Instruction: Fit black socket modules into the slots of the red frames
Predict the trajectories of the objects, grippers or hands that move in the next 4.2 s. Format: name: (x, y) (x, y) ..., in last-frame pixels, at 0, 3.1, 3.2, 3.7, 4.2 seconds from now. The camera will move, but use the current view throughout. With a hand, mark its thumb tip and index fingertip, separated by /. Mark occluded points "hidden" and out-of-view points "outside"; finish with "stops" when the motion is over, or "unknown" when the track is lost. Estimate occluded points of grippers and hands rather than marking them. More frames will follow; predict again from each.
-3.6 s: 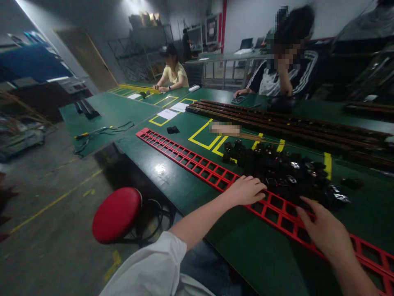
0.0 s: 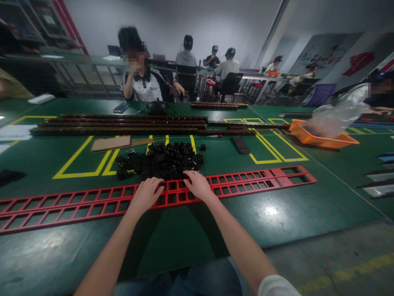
pair of long red slotted frames: (172, 192) (172, 192) (172, 192) (171, 192) (170, 206)
right hand: (185, 179)/(183, 172) (268, 283)/(311, 181) (215, 230)/(225, 179) (206, 190)/(204, 184) (212, 198)/(208, 197)

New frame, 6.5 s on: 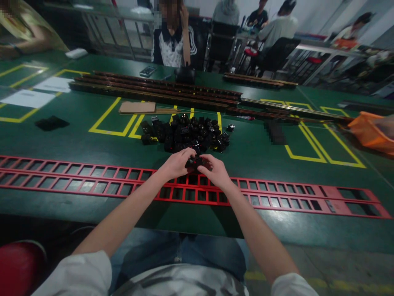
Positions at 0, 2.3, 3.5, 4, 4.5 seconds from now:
black socket module: (198, 162) (198, 165) (194, 178) stops
right hand: (197, 166)/(198, 158) (198, 169)/(196, 160) (195, 182)/(192, 176) (194, 184)/(192, 176) (197, 173)/(197, 175)

